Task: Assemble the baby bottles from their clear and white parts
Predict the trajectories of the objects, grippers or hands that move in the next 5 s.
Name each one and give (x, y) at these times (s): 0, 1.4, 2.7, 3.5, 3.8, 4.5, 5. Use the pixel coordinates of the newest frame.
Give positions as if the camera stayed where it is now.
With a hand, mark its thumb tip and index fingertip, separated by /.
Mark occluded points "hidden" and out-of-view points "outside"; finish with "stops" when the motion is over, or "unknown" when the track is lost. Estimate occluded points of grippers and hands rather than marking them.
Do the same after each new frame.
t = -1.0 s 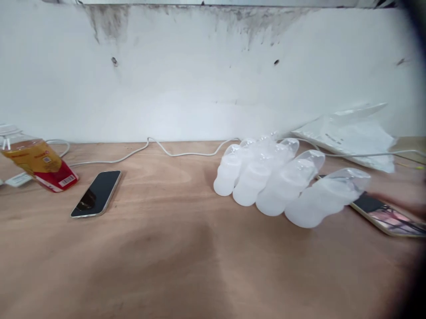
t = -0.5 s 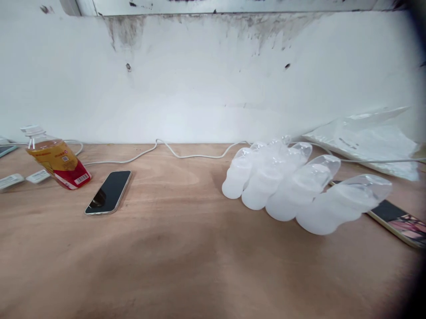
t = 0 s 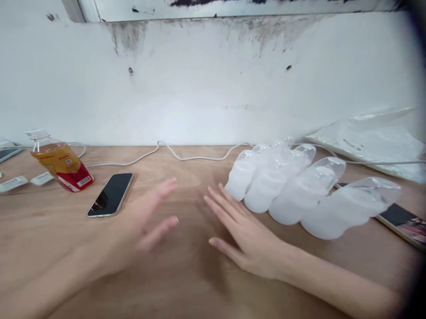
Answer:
frosted white bottle body: (238, 183) (167, 230) (175, 244) (193, 253) (173, 286) (140, 172) (139, 171)
clear dome cap: (246, 159) (215, 233) (224, 179) stops
white screw ring: (244, 167) hidden (198, 212) (209, 216) (272, 167) (197, 224) (190, 223)
clear silicone nipple: hidden hidden (208, 199) (213, 196) (269, 157) (200, 219) (192, 221)
left hand: (172, 225)/(177, 195) (201, 243)/(205, 229) (189, 243)/(189, 231) (209, 258)/(204, 245) (170, 318)/(190, 278) (148, 174)/(137, 162) (198, 234)/(198, 210)
right hand: (215, 239)/(206, 197) (199, 249)/(210, 230) (177, 223)/(200, 221) (187, 196)/(182, 190) (241, 141)/(224, 137) (184, 222)/(198, 211) (192, 212)/(193, 213)

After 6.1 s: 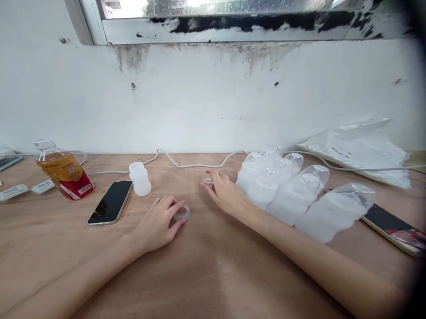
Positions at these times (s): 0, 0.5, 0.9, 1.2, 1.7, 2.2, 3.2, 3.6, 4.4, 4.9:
white screw ring: (182, 214) (177, 191) stops
clear silicone nipple: (207, 183) (189, 189) stops
frosted white bottle body: (261, 193) (261, 193) (261, 193) (261, 193) (205, 219) (195, 235) (178, 225) stops
clear dome cap: (271, 172) (271, 172) (271, 172) (261, 180) (241, 199) (210, 223) (212, 173) (217, 177) (229, 185) (230, 184)
white screw ring: (266, 181) (266, 181) (266, 181) (254, 188) (229, 204) (203, 228) (186, 204) stops
left hand: (181, 218)/(185, 204) (175, 195)/(178, 185) (176, 194)/(178, 185) (176, 195)/(175, 180) (213, 227)/(207, 185) (217, 242)/(217, 217) (201, 209)/(194, 197) stops
right hand: (204, 185)/(205, 178) (188, 191)/(188, 189) (188, 192)/(189, 186) (220, 182)/(225, 160) (227, 209)/(236, 196) (200, 241)/(207, 218) (213, 178)/(210, 164) (226, 170)/(221, 167) (227, 190)/(214, 178) (223, 187)/(216, 178)

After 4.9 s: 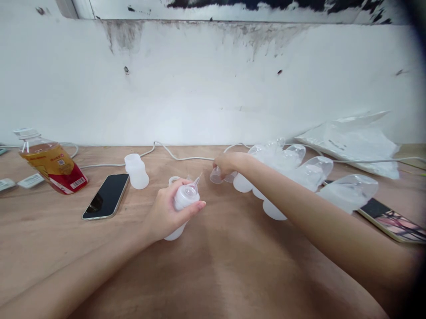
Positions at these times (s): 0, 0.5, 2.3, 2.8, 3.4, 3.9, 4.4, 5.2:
frosted white bottle body: (178, 218) (179, 218) (197, 235) (172, 248) (187, 210) (148, 182) (148, 178) (149, 174)
white screw ring: (188, 196) (187, 196) (216, 226) (206, 227) (202, 202) (205, 209) (187, 242) (186, 242)
clear silicone nipple: (192, 188) (192, 188) (224, 223) (217, 210) (209, 196) (219, 202) (191, 239) (191, 238)
left hand: (204, 201)/(196, 193) (205, 202)/(197, 194) (210, 231)/(218, 208) (201, 261)/(216, 200) (193, 218)/(202, 175) (171, 185)/(172, 166) unknown
right hand: (223, 179)/(215, 171) (225, 180)/(217, 172) (208, 245)/(207, 217) (213, 229)/(197, 219) (204, 201)/(199, 188) (217, 217)/(202, 198) (194, 258)/(183, 233) (193, 258)/(183, 232)

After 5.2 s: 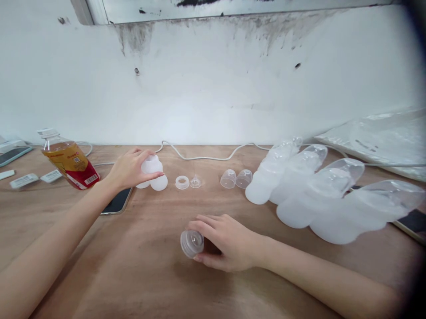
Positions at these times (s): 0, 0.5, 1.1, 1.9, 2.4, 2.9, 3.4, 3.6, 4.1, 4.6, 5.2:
white screw ring: (192, 243) (194, 222) (196, 223) (201, 215) (176, 192) (182, 192) (177, 178) (177, 179) (178, 183) (177, 182) (175, 181)
clear silicone nipple: (196, 239) (198, 219) (200, 218) (205, 213) (206, 183) (209, 181) hidden hidden hidden (214, 180) (214, 180)
left hand: (162, 172)/(155, 156) (163, 171)/(157, 151) (161, 170)/(154, 151) (213, 227)/(209, 213) (167, 195)/(178, 192) (176, 194)/(188, 189) (172, 177)/(180, 175) (173, 174)/(180, 176) (175, 183)/(180, 180) unknown
right hand: (198, 260)/(189, 233) (204, 233)/(190, 215) (202, 225)/(194, 218) (206, 211)/(204, 212) (207, 184)/(210, 182) (209, 184)/(210, 180) (202, 176)/(197, 172) (194, 184)/(190, 181) (198, 183)/(193, 179) (217, 173)/(205, 167) (264, 175)/(267, 167)

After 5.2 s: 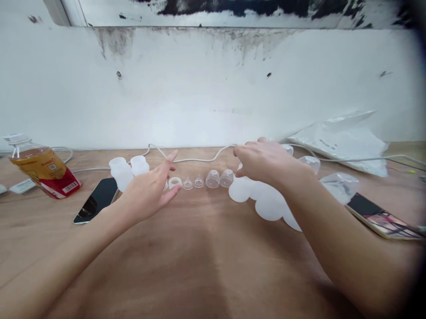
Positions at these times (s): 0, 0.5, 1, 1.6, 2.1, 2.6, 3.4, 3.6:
frosted white bottle body: (242, 187) (184, 198) (150, 231) (150, 222) (177, 261) (175, 250) (106, 196) hidden
clear dome cap: hidden (197, 181) (225, 178) (218, 192) (214, 191) stops
white screw ring: hidden (191, 186) (170, 208) (152, 201) (200, 253) (198, 248) (194, 221) (195, 223)
clear silicone nipple: hidden hidden (178, 197) (152, 191) (212, 252) (204, 235) (196, 218) (197, 219)
left hand: (179, 185)/(177, 152) (202, 198)/(193, 189) (180, 213)/(176, 214) (163, 211)/(160, 207) (180, 273)/(188, 250) (174, 259)/(182, 237) (117, 191)/(119, 178) unknown
right hand: (241, 174)/(243, 166) (177, 186)/(190, 179) (216, 188)/(216, 169) (216, 195)/(216, 181) (186, 276)/(197, 252) (190, 245)/(192, 240) (201, 226)/(190, 214) (201, 227)/(195, 222)

